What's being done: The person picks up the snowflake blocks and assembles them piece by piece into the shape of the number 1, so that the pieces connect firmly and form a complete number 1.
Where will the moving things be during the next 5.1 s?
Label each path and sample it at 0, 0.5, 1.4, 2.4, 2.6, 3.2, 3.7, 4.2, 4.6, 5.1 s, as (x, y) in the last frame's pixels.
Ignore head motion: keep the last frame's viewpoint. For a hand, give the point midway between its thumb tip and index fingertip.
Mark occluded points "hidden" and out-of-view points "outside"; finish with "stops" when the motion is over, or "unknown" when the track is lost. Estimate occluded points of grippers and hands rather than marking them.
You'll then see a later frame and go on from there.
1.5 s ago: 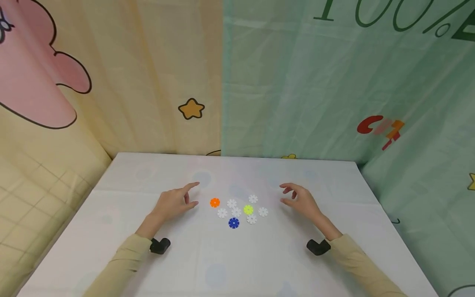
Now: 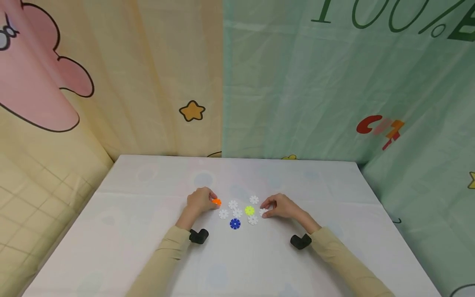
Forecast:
orange snowflake block: (217, 202) (216, 203) (225, 193) (236, 186) (237, 186) (237, 188) (236, 187) (225, 188) (220, 197) (221, 200)
white snowflake block: (264, 212) (263, 211) (255, 195) (247, 181) (246, 181) (245, 184) (241, 183) (232, 185) (224, 188) (223, 191)
left hand: (214, 204) (214, 205) (222, 192) (233, 185) (233, 184) (235, 186) (235, 184) (229, 187) (222, 191) (222, 191)
right hand: (260, 214) (261, 214) (252, 196) (247, 181) (246, 181) (245, 185) (242, 183) (241, 187) (247, 203) (250, 216)

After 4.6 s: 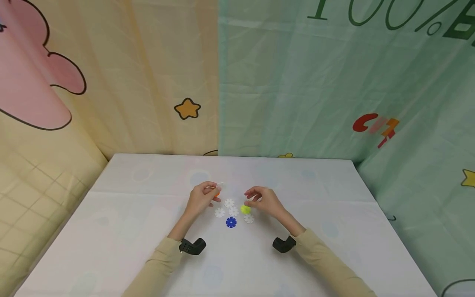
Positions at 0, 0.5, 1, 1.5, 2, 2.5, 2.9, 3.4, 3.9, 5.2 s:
orange snowflake block: (216, 196) (217, 199) (217, 200) (220, 200) (224, 199) (228, 197) (230, 195) (224, 190) (223, 192) (215, 197)
white snowflake block: (220, 186) (219, 189) (219, 191) (223, 192) (227, 191) (231, 188) (233, 187) (231, 186) (230, 188) (223, 192)
white snowflake block: (249, 219) (249, 219) (249, 218) (248, 210) (247, 192) (240, 181) (239, 180) (238, 181) (237, 184) (229, 188)
left hand: (218, 189) (219, 189) (219, 191) (223, 192) (227, 191) (230, 189) (231, 190) (231, 188) (230, 190) (226, 191)
right hand: (243, 201) (247, 215) (246, 219) (246, 212) (243, 192) (239, 179) (238, 178) (236, 179) (238, 182) (240, 185)

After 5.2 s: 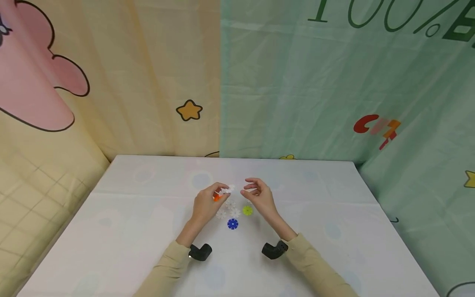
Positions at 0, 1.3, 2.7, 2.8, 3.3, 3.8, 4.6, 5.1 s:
orange snowflake block: (217, 198) (217, 205) (222, 204) (222, 204) (225, 201) (228, 201) (224, 194) (224, 194)
blue snowflake block: (233, 224) (232, 223) (241, 204) (242, 199) (243, 188) (242, 180) stops
right hand: (242, 187) (228, 225) (237, 204) (238, 200) (242, 187) (241, 179) stops

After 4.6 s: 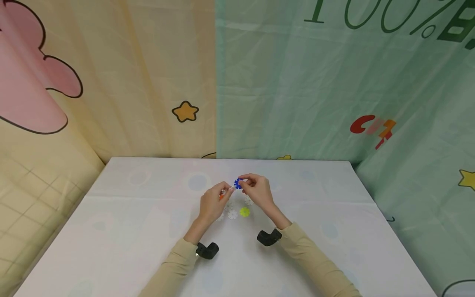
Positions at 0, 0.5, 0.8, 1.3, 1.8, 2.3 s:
white snowflake block: (232, 188) (232, 188) (232, 188) (231, 188) (229, 189) (221, 190)
blue snowflake block: (239, 183) (239, 185) (239, 183) (237, 186) (235, 187) (228, 185)
right hand: (237, 181) (237, 182) (238, 181) (239, 181) (239, 183) (245, 187)

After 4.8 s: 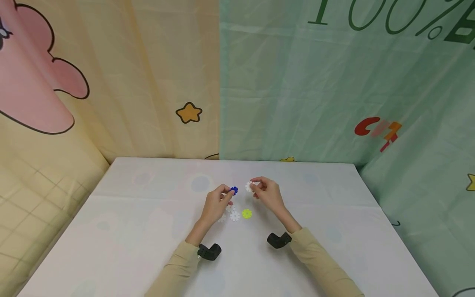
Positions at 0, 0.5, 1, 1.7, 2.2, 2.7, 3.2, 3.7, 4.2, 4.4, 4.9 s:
blue snowflake block: (234, 191) (236, 191) (236, 190) (233, 191) (233, 195) (224, 195) (223, 194) (221, 195) (224, 198) stops
white snowflake block: (250, 186) (245, 185) (242, 185) (238, 187) (239, 193) (230, 192) (229, 190) (226, 192) (231, 194) stops
yellow-green snowflake block: (247, 214) (247, 214) (247, 214) (247, 214) (247, 214) (247, 214) (247, 214) (246, 213) (246, 192) (245, 188) (241, 187)
right hand: (248, 184) (243, 183) (241, 183) (239, 184) (239, 187) (245, 193) (244, 212) (246, 211) (245, 191) (243, 186) (240, 185)

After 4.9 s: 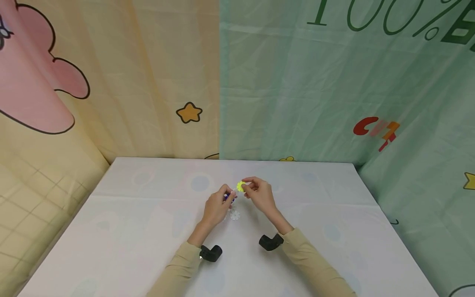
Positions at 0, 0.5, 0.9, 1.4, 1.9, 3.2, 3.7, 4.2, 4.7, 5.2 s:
white snowflake block: (233, 194) (235, 195) (235, 194) (232, 194) (225, 191) (222, 192) hidden hidden hidden hidden
yellow-green snowflake block: (241, 186) (242, 190) (241, 190) (238, 190) (232, 188) (228, 188) (231, 191) stops
white snowflake block: (235, 215) (235, 215) (235, 215) (235, 215) (235, 215) (238, 212) (244, 186) (242, 185) (240, 187) (237, 190)
right hand: (240, 184) (239, 188) (239, 189) (239, 186) (239, 195) (237, 211) (243, 184) (241, 182) (239, 184) (238, 186)

